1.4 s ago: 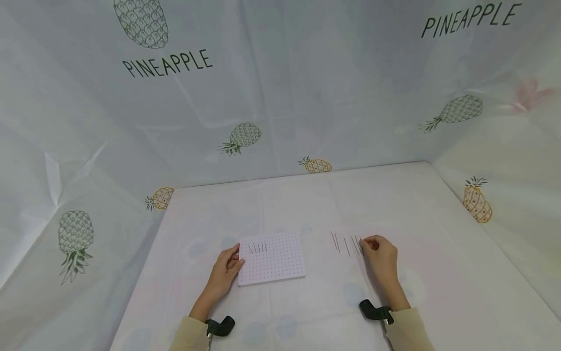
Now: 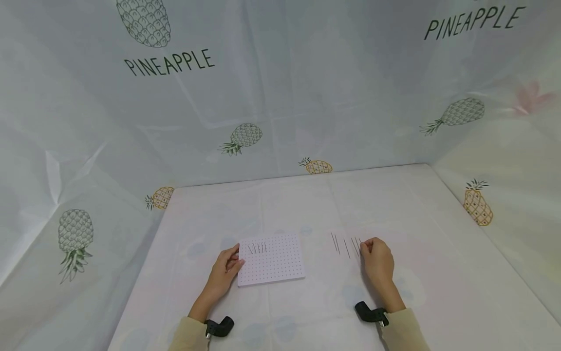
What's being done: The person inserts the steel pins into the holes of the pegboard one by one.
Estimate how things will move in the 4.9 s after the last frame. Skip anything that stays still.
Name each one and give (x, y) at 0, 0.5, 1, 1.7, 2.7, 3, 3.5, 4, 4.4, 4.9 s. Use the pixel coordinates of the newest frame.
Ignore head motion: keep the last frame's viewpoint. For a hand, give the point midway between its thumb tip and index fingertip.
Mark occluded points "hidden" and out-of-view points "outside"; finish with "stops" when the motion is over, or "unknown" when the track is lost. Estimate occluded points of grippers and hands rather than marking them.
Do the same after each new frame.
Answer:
thin steel pin: hidden hidden hidden (364, 241) (354, 229) (345, 227) (327, 229) (309, 233) (296, 235) (276, 241)
right hand: (368, 249) (368, 249) (368, 249) (371, 245) (360, 232) (349, 230) (331, 231) (312, 233) (298, 233) (278, 240)

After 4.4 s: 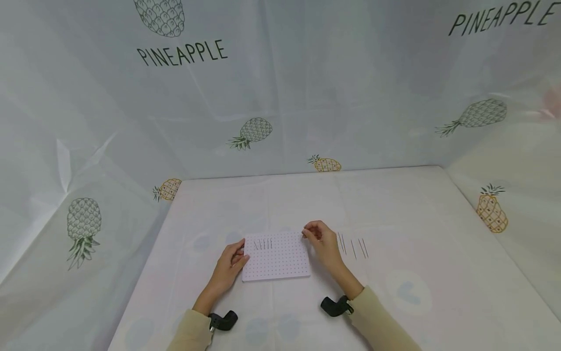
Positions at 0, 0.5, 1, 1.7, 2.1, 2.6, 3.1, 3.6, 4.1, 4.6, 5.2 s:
thin steel pin: (303, 234) (284, 239) (276, 242) stops
right hand: (306, 232) (285, 238) (277, 242) (275, 244) (275, 245) (275, 246) (286, 242) (303, 235) (321, 230) (337, 230) (361, 235)

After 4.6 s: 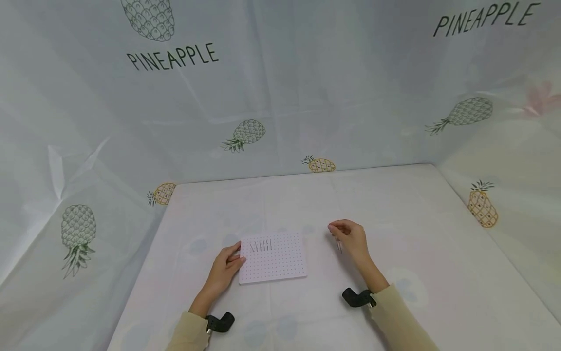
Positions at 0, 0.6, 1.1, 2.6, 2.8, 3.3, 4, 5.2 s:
thin steel pin: (360, 246) (360, 246) (360, 246) (360, 245) (360, 245) (361, 244) (361, 244) (353, 233)
right hand: (332, 229) (355, 234) (366, 241) (366, 248) (366, 248) (366, 248) (366, 249) (357, 235)

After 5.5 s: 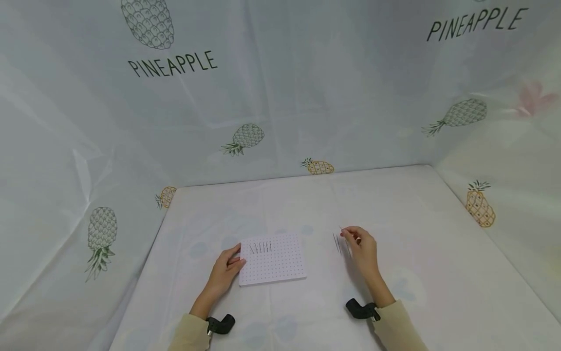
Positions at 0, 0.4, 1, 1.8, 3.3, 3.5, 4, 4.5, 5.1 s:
thin steel pin: (342, 230) (331, 230) (308, 230) (281, 240) (273, 245) stops
right hand: (347, 234) (335, 232) (309, 234) (282, 240) (273, 249) (274, 250) (283, 244) (302, 235) (327, 230)

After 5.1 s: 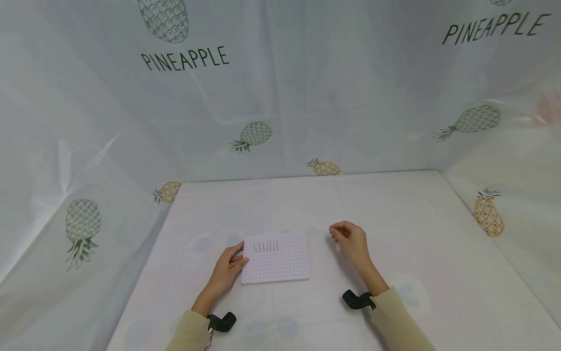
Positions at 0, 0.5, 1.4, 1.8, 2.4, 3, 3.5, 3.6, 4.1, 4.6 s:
thin steel pin: (360, 251) (360, 251) (360, 251) (360, 249) (359, 249) (359, 247) (359, 238) (357, 237) (332, 232) (302, 233)
right hand: (333, 232) (351, 235) (364, 251) (365, 254) (366, 256) (368, 251) (365, 244) (363, 241) (335, 236) (305, 236)

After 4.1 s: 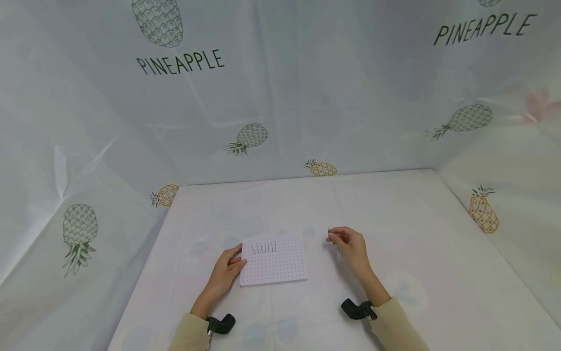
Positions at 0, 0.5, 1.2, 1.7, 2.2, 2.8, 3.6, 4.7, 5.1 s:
thin steel pin: (329, 232) (299, 234) (280, 244) stops
right hand: (332, 236) (302, 236) (283, 245) (278, 248) (278, 251) (288, 247) (335, 238) (354, 251) (354, 255)

